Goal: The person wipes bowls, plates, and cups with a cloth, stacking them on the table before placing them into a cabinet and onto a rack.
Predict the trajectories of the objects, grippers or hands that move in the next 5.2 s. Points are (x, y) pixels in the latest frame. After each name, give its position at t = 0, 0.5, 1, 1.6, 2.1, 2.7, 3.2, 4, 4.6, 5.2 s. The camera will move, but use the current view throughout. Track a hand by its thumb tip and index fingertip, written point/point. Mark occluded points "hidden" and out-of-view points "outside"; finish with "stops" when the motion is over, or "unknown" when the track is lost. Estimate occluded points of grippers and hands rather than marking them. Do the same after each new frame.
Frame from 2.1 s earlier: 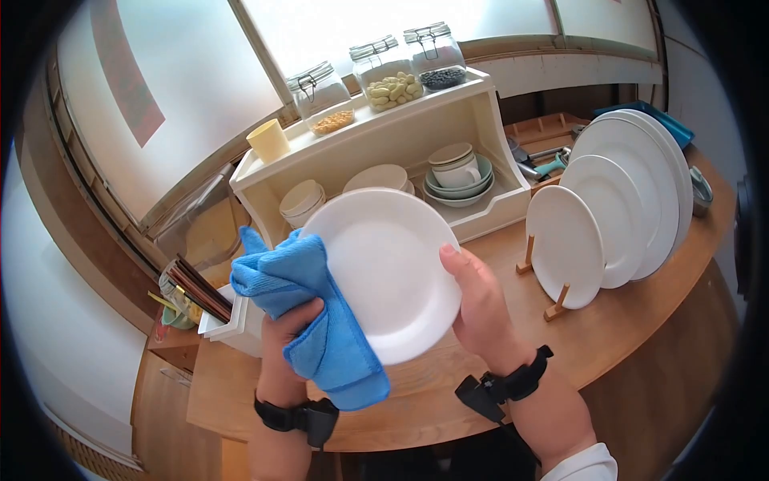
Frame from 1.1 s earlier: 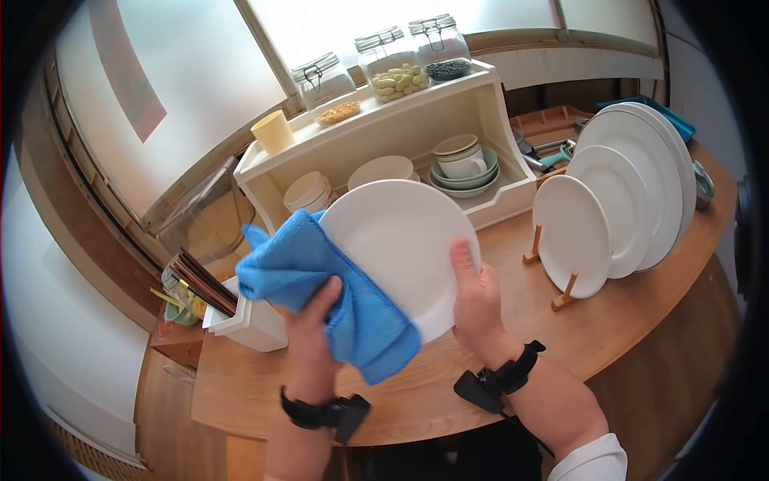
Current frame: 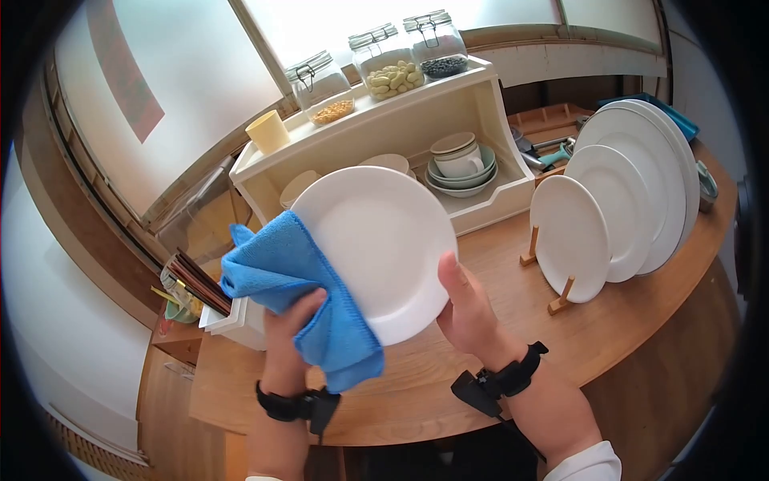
blue cloth: (303, 298) (342, 308) (332, 313) (320, 307) (373, 315) (348, 305) (364, 323) (319, 302) (302, 324) (303, 334)
small white plate: (370, 256) (389, 260) (384, 304) (373, 279) (396, 260) (380, 289) (399, 245) (377, 247) (364, 301) (341, 276)
left hand: (317, 294)/(308, 272) (346, 298)/(343, 278) (340, 305)/(351, 293) (318, 294)/(332, 281) (383, 351)/(371, 300) (365, 326)/(341, 271) (370, 367)/(375, 312) (327, 321)/(301, 273) (318, 329)/(306, 298) (312, 332)/(313, 305)
right hand: (447, 248)/(402, 257) (450, 252)/(416, 255) (414, 261)/(399, 267) (419, 260)/(410, 251) (445, 249)/(437, 237) (423, 290)/(419, 274) (478, 236)/(448, 232) (451, 252)/(431, 235) (402, 281)/(389, 269) (383, 278)/(377, 266)

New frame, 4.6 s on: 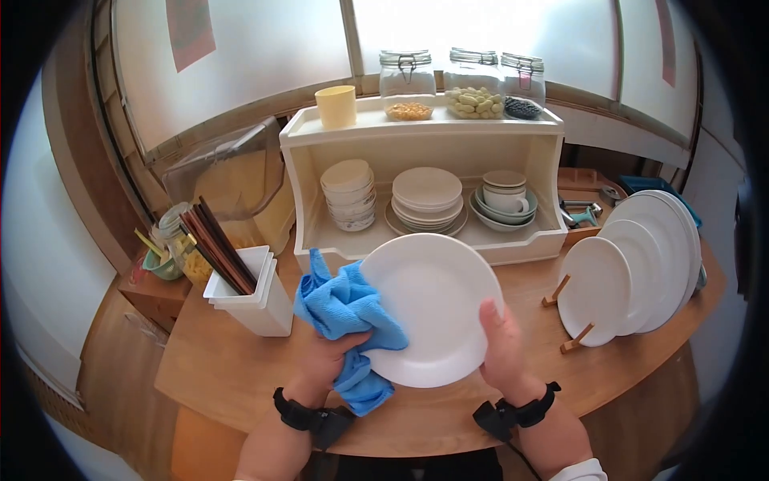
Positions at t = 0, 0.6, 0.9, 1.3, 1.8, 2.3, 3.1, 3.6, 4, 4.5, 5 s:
blue cloth: (348, 322) (347, 333) (382, 366) (381, 354) (389, 356) (393, 356) (396, 359) (396, 358) (389, 354) (366, 331) (326, 282)
small white plate: (424, 310) (411, 279) (454, 277) (695, 202) (639, 271) (618, 285) (612, 288) stops
medium white rimmed plate: (630, 275) (630, 275) (630, 275) (630, 275) (630, 275) (630, 275) (630, 275) (630, 277) (672, 241) (562, 284) (444, 313)
left hand: (368, 331)/(357, 295) (362, 333)/(363, 304) (390, 368)/(398, 332) (366, 349)/(389, 326) (378, 350)/(398, 327) (382, 353)/(400, 329) (387, 361)/(404, 334) (388, 359)/(404, 332) (382, 353)/(397, 327) (364, 324)/(369, 301) (351, 303)/(342, 266)
right hand: (484, 299)/(462, 285) (480, 294)/(461, 280) (531, 289)/(513, 276) (736, 228)/(720, 221) (670, 252)/(667, 247) (638, 267)/(639, 268) (660, 248)/(662, 237) (651, 261)/(657, 253) (702, 216)/(706, 205) (642, 253)/(630, 243) (509, 262)/(491, 247)

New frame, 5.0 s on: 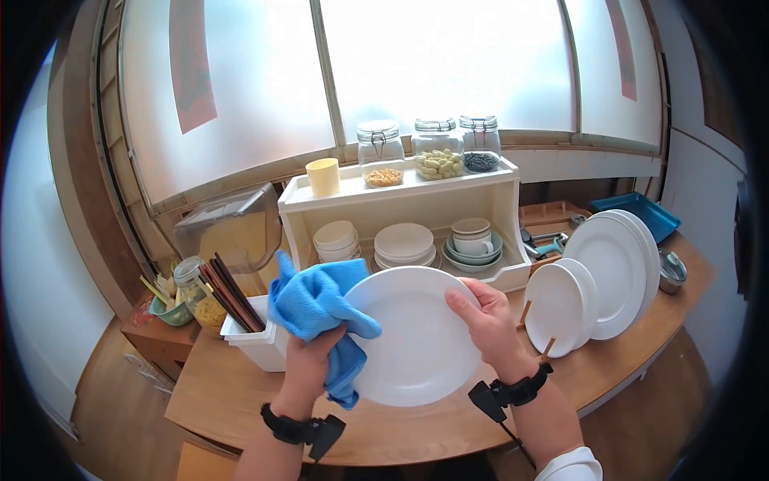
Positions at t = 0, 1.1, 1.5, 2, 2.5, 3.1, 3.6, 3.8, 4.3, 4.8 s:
blue cloth: (322, 315) (433, 340) (409, 309) (427, 320) (382, 311) (368, 297) (357, 323) (352, 313) (333, 326) (386, 365)
medium white rimmed plate: (412, 335) (412, 312) (412, 324) (417, 318) (411, 323) (436, 306) (429, 285) (432, 308) (408, 286) (432, 291)
left hand: (341, 329)/(333, 304) (449, 371)/(463, 322) (424, 345)/(439, 294) (439, 354)/(454, 305) (402, 345)/(411, 301) (379, 299)/(373, 279) (385, 324)/(370, 305) (378, 324)/(368, 300) (357, 326)/(351, 308) (403, 363)/(394, 346)
right hand: (452, 292)/(440, 283) (485, 297)/(452, 305) (483, 302)/(449, 315) (487, 300)/(456, 316) (481, 302)/(448, 314) (504, 290)/(469, 292) (515, 294)/(481, 279) (498, 287)/(467, 287) (492, 301)/(460, 292) (498, 298)/(472, 292)

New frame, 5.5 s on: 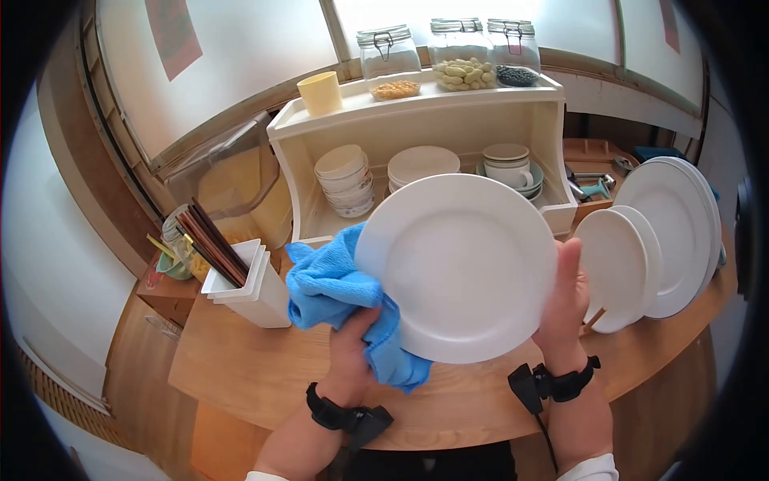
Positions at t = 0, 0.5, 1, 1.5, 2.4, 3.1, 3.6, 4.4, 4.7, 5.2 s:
blue cloth: (348, 301) (344, 299) (335, 294) (351, 310) (432, 332) (380, 327) (365, 312) (361, 295) (367, 296) (369, 294)
medium white rimmed plate: (457, 268) (445, 252) (447, 283) (431, 236) (466, 235) (446, 250) (445, 242) (734, 192) (692, 232) (657, 242)
left hand: (376, 304)/(376, 279) (368, 298)/(378, 275) (357, 299)/(357, 276) (377, 303)/(386, 278) (441, 352)/(456, 310) (394, 311)/(416, 290) (382, 294)/(394, 276) (340, 271)/(378, 262) (347, 276)/(383, 266) (352, 275)/(384, 267)
right hand: (568, 240)/(523, 236) (521, 258)/(496, 258) (522, 252)/(492, 250) (546, 251)/(506, 229) (554, 253)/(530, 234) (547, 271)/(524, 243) (519, 274)/(510, 240) unknown

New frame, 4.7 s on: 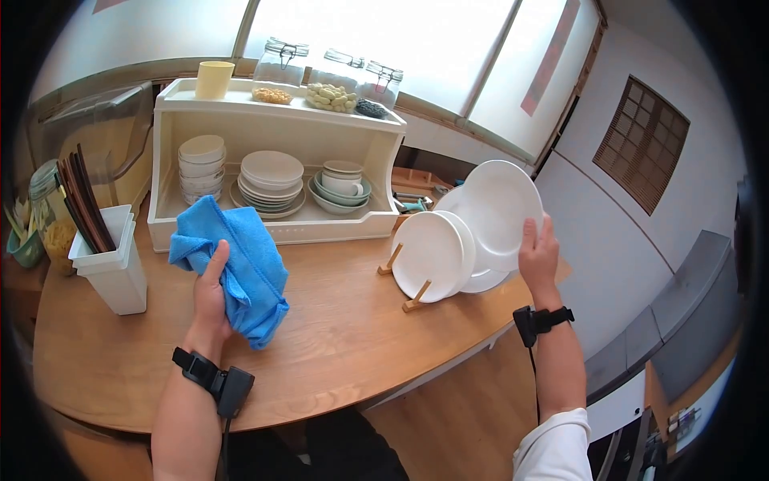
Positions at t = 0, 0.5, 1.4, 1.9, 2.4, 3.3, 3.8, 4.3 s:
blue cloth: (234, 265) (236, 264) (240, 264) (244, 267) (248, 269) (239, 264) (188, 252) (219, 268)
medium white rimmed plate: (500, 216) (470, 226) (460, 247) stops
large silver-rimmed white plate: (476, 245) (476, 245) (476, 245) (476, 245) (475, 236) (547, 141) (297, 251) (291, 229)
left hand: (222, 240)/(246, 239) (225, 241)/(247, 241) (230, 243)/(247, 242) (242, 250)/(251, 244) (251, 253)/(255, 245) (239, 245)/(246, 240) (191, 234)/(218, 223) (239, 250)/(238, 240)
right hand: (532, 219)/(535, 212) (496, 219)/(501, 209) (478, 230)/(483, 233) (509, 214)/(513, 210) (500, 218)/(515, 215) (591, 150)/(596, 139) (367, 213)/(359, 203) (363, 227)/(355, 219)

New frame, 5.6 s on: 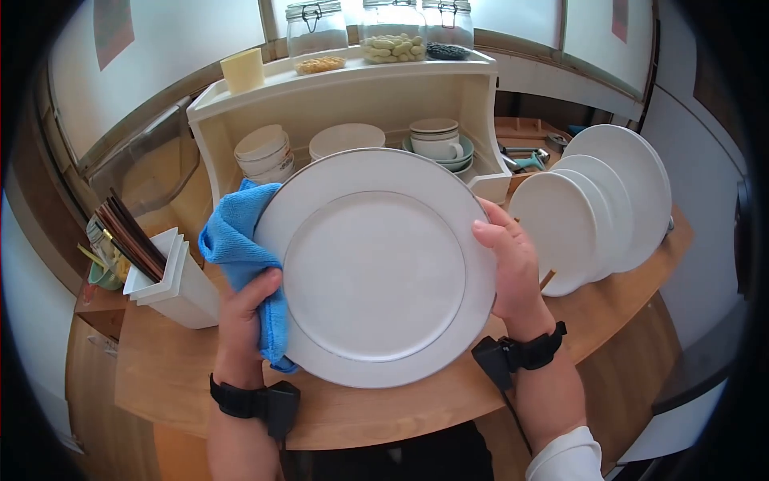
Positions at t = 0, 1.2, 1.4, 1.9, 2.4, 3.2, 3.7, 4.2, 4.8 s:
blue cloth: (246, 255) (251, 257) (271, 272) (236, 252) (363, 282) (401, 209) (297, 207) (286, 298) (380, 307)
large silver-rimmed white plate: (375, 268) (373, 272) (379, 227) (371, 258) (380, 220) (360, 242) (377, 224) (369, 191) (389, 180)
left hand: (274, 271)/(274, 242) (265, 258)/(280, 243) (280, 259)/(294, 245) (267, 260)/(260, 238) (367, 312)/(396, 255) (404, 270)/(443, 197) (280, 259)/(280, 179) (279, 319)/(270, 256) (361, 318)/(354, 284)
right hand: (478, 222)/(456, 197) (469, 208)/(435, 213) (488, 213)/(457, 202) (463, 215)/(427, 212) (488, 210)/(447, 202) (508, 220)/(452, 206) (527, 206)/(472, 189) (532, 210)/(472, 188) (513, 209)/(461, 193)

